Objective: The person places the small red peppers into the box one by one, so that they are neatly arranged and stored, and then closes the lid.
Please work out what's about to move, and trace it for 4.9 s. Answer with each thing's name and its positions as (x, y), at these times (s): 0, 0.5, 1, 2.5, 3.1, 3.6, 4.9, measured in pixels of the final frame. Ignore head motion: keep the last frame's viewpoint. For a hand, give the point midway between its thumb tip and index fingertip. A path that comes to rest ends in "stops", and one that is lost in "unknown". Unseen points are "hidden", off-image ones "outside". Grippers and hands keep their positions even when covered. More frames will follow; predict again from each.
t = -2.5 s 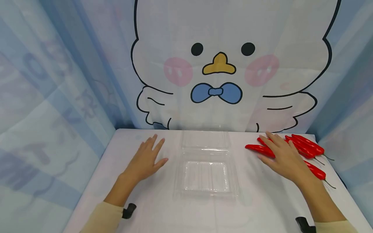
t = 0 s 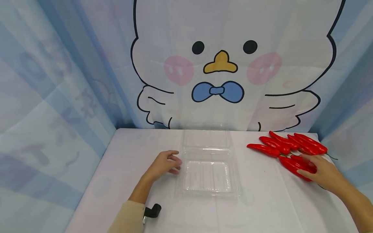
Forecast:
right hand: (299, 166) (301, 167) (300, 167) (298, 172) (293, 171) (295, 172) (299, 168)

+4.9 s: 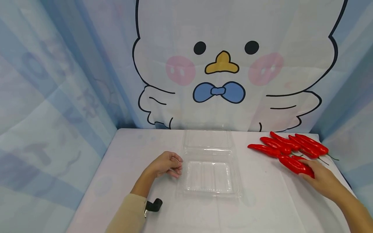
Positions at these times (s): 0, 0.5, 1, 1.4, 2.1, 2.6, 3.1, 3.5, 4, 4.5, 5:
red chili pepper: (297, 166) (290, 160) (278, 154) (264, 153) (244, 151) (229, 153) (218, 156) (210, 160) (207, 162) stops
right hand: (300, 169) (291, 162) (279, 157) (267, 156) (249, 154) (234, 155) (223, 157) (217, 160) (213, 163) stops

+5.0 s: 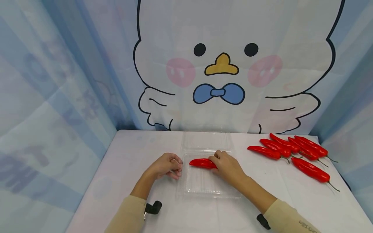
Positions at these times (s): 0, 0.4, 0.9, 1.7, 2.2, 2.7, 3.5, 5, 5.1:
right hand: (211, 165) (211, 165) (211, 165) (211, 164) (211, 163) (221, 157) (247, 154) (310, 166) (310, 167)

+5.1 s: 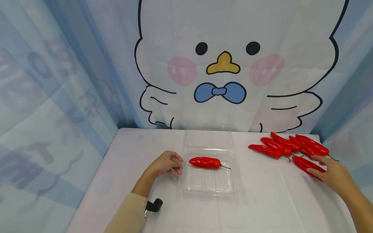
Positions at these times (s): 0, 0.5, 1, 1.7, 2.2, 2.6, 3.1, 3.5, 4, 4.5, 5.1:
red chili pepper: (310, 168) (310, 166) (310, 166) (310, 167) (311, 168) (312, 167) (315, 166) (310, 160) (294, 151) (278, 147) (258, 148)
right hand: (311, 166) (312, 169) (313, 170) (315, 171) (315, 170) (316, 170) (319, 169) (313, 162) (296, 155) (283, 151) (263, 150)

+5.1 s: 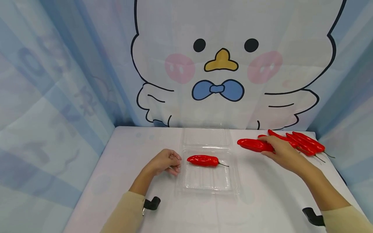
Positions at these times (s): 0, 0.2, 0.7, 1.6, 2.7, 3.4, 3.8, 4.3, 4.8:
red chili pepper: (256, 146) (249, 147) (235, 149) (216, 155) (204, 164) (203, 166) stops
right hand: (261, 148) (253, 149) (240, 151) (221, 157) (210, 165) (209, 168) stops

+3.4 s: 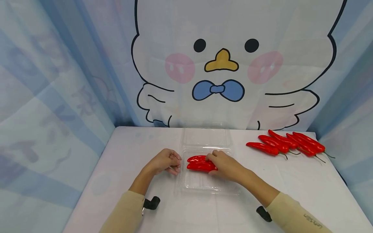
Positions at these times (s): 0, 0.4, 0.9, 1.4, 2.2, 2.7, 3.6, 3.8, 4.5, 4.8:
right hand: (209, 168) (209, 169) (209, 169) (209, 170) (211, 169) (217, 167) (241, 155) (248, 153) (260, 149) (262, 149)

